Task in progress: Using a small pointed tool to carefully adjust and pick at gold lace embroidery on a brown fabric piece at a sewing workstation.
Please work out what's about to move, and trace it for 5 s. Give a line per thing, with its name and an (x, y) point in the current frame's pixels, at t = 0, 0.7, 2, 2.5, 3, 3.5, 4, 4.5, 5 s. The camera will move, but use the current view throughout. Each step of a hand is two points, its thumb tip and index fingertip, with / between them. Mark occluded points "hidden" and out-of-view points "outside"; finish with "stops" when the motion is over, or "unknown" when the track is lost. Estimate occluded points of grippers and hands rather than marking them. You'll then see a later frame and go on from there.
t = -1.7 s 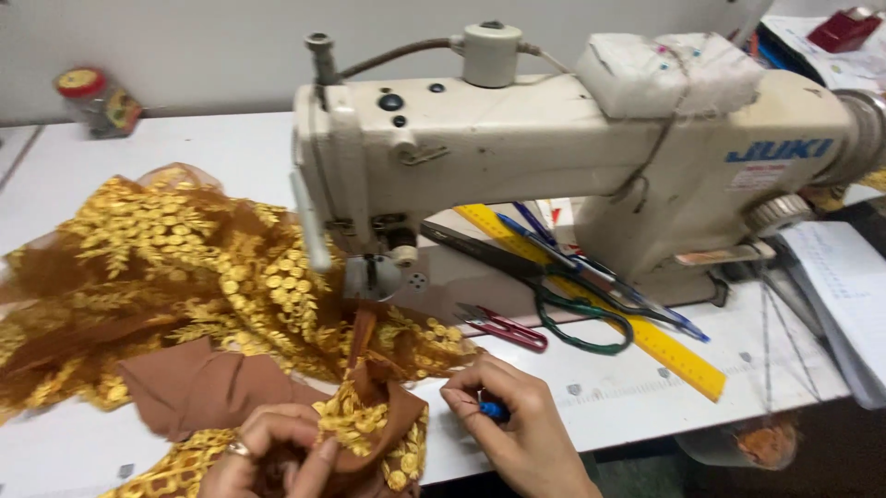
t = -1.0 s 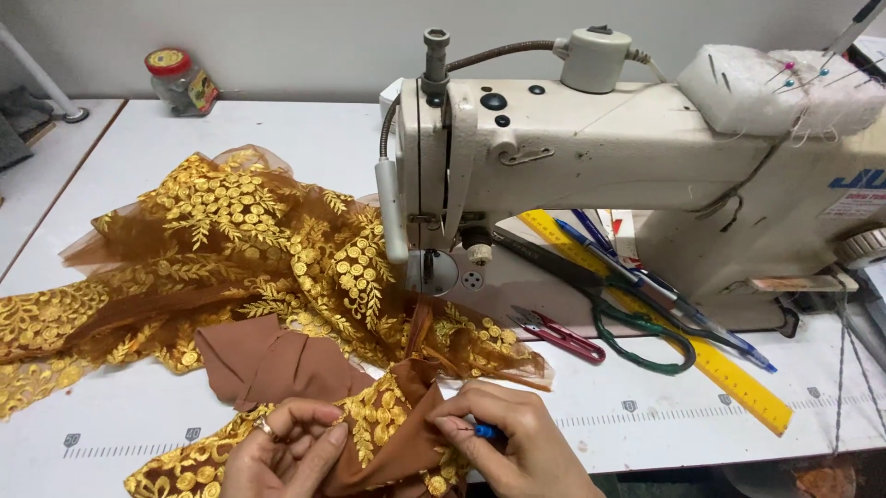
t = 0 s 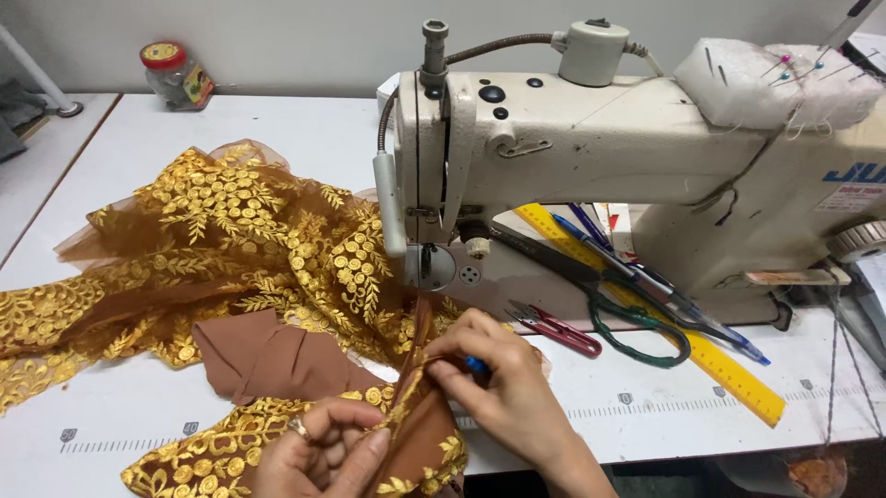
brown garment with gold lace embroidery: (305, 339) (331, 345) (354, 342) (328, 344) (312, 347) (312, 342) stops
blue-handled seam ripper: (475, 365) (615, 380) (659, 403) (580, 437) (611, 424) (540, 405) (545, 401) (543, 390) (532, 438)
left hand: (398, 434)/(390, 423) (464, 431)/(474, 439) (545, 478)/(515, 431) (419, 425)/(400, 409) (205, 399)/(208, 343) (438, 398)/(453, 389) (364, 398)/(357, 341) (466, 408)/(470, 418) (464, 402)/(473, 399)
right hand: (431, 367)/(422, 359) (582, 360)/(559, 369) (627, 383)/(603, 372) (545, 426)/(530, 419) (559, 409)/(555, 414) (476, 428)/(478, 402) (491, 401)/(492, 403) (514, 383)/(492, 378) (495, 413)/(473, 389)

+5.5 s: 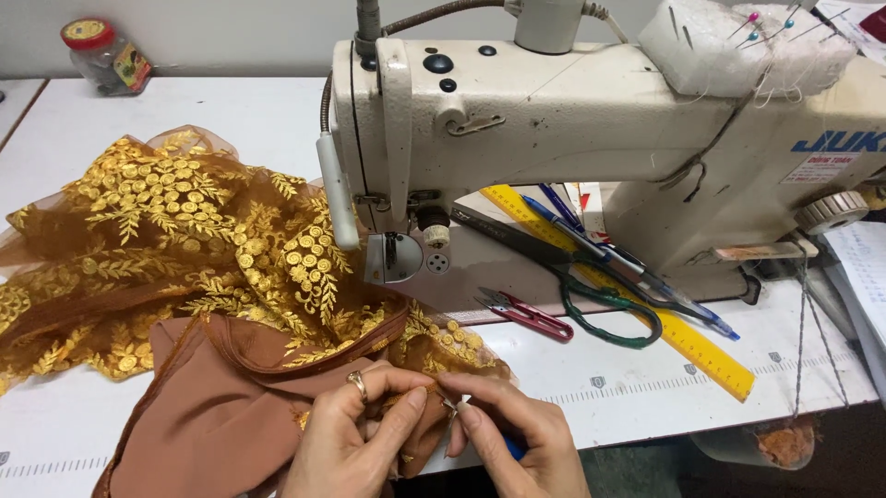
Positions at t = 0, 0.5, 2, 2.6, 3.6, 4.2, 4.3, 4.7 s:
blue-handled seam ripper: (498, 436) (498, 437) (498, 434) (497, 433) (545, 412) (486, 446) (514, 434) (534, 390)
left hand: (421, 390)/(433, 393) (424, 391)/(435, 394) (426, 391)/(437, 397) (431, 394)/(440, 397) (437, 413)/(429, 416) (434, 412)/(428, 414) (434, 413)/(433, 410) (449, 433)/(444, 430)
right hand: (460, 407)/(436, 375) (459, 410)/(436, 380) (462, 406)/(439, 381) (460, 405)/(439, 383) (533, 365)/(506, 364) (447, 439)/(438, 397) (468, 424)/(460, 410) (505, 385)/(498, 406)

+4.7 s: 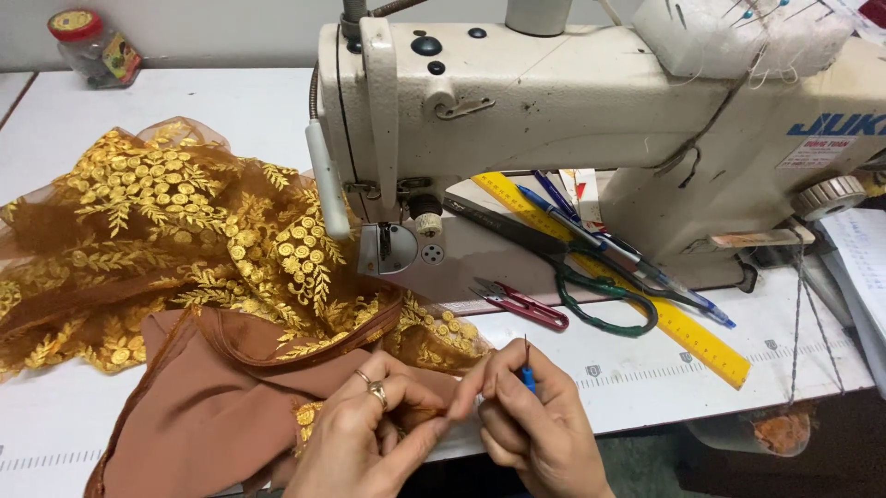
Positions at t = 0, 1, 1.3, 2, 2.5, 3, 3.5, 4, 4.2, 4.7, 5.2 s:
blue-handled seam ripper: (527, 378) (533, 387) (529, 379) (531, 384) (497, 385) (498, 392) (529, 382) (534, 368) (520, 378) (477, 403) (491, 395)
left hand: (443, 422)/(438, 420) (428, 406)/(441, 389) (442, 429)/(441, 415) (423, 412)/(428, 391) (400, 413)/(387, 418) (441, 419)/(450, 404) (416, 422)/(414, 411) (388, 405)/(401, 378) (447, 429)/(447, 410) (422, 429)/(414, 399) (396, 422)/(390, 413)
right hand: (498, 373)/(491, 394) (506, 391)/(492, 425) (503, 369)/(496, 409) (494, 374)/(488, 391) (473, 381)/(471, 390) (472, 390)/(482, 401) (494, 361)/(506, 402) (503, 355)/(522, 396) (485, 365)/(507, 407) (437, 395)/(454, 410) (453, 380)/(474, 409)

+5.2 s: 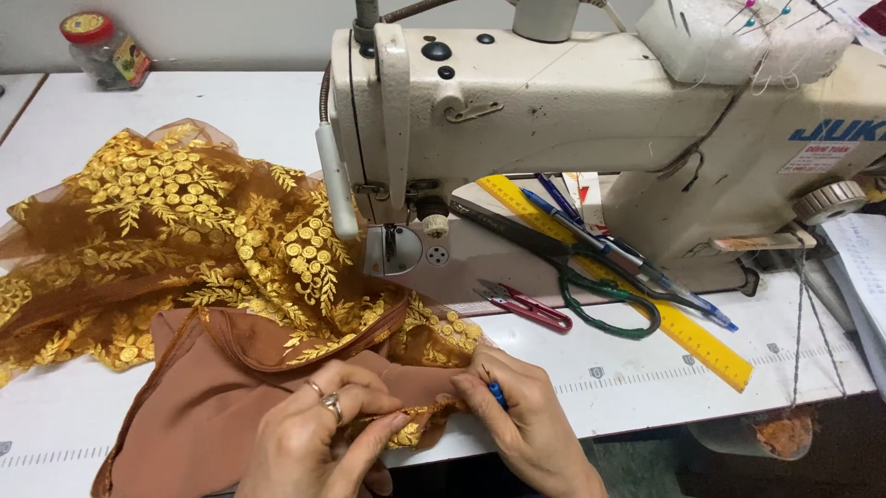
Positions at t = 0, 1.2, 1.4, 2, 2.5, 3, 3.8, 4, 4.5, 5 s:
blue-handled seam ripper: (496, 391) (515, 389) (525, 388) (542, 366) (541, 365) (537, 369) (532, 387) (491, 408) (502, 390) (512, 385)
left hand: (402, 417)/(396, 408) (431, 418)/(437, 409) (416, 403)/(417, 388) (403, 410)/(404, 407) (426, 419)/(427, 372) (449, 409)/(454, 383) (430, 419)/(428, 420) (431, 412)/(420, 415) (420, 416)/(413, 406) (425, 412)/(409, 419)
right hand: (458, 376)/(479, 405) (477, 375)/(495, 401) (483, 368)/(509, 419) (474, 364)/(533, 395) (475, 357)/(536, 389) (471, 362)/(530, 392) (500, 365)/(441, 379) (446, 398)/(454, 412) (462, 366)/(490, 402) (472, 362)/(501, 401)

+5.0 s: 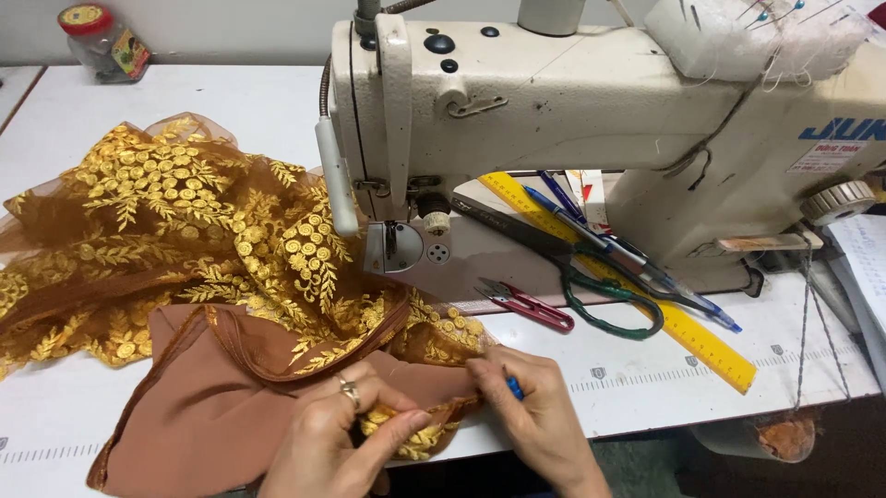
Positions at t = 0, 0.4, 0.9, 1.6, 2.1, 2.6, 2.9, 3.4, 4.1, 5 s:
blue-handled seam ripper: (514, 386) (525, 377) (525, 382) (490, 404) (495, 394) (505, 393) (505, 395) (506, 397) (564, 377) (496, 401)
left hand: (425, 413)/(409, 420) (407, 412)/(399, 415) (423, 415)/(416, 416) (426, 407)/(418, 406) (425, 420)/(418, 416) (402, 408)/(406, 400) (415, 415)/(418, 380) (423, 423)/(423, 420) (351, 397)/(353, 393) (399, 394)/(409, 392)
right hand: (473, 363)/(502, 402) (489, 350)/(511, 391) (489, 355)/(510, 400) (446, 384)/(418, 379) (458, 374)/(464, 399) (469, 369)/(474, 395) (470, 371)/(476, 397) (471, 373)/(480, 403) (531, 352)/(498, 369) (493, 389)/(465, 386)

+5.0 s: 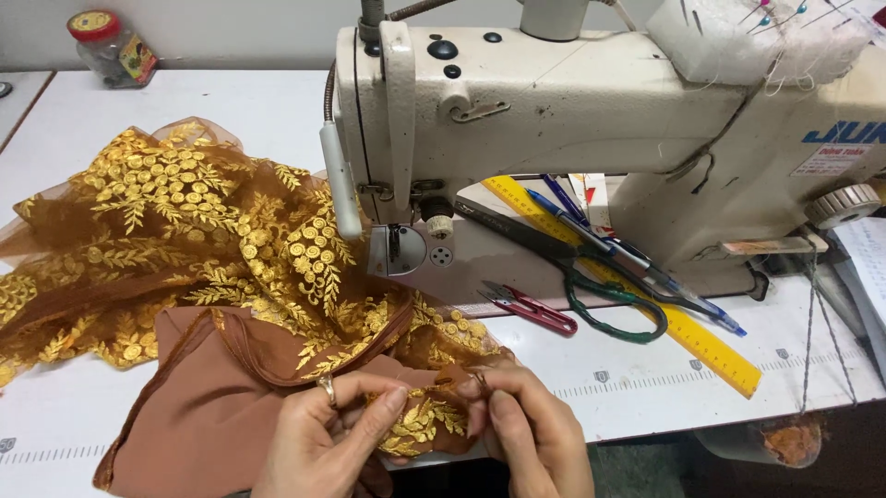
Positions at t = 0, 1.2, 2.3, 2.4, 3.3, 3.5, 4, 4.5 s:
blue-handled seam ripper: (498, 407) (482, 452) (476, 446) stops
right hand: (495, 395)/(468, 391) (441, 421)/(433, 392) (436, 409)/(426, 389) (435, 410)/(425, 390) (434, 407)/(424, 392) (434, 407)/(424, 392) (432, 411)/(426, 396) (431, 412)/(424, 402)

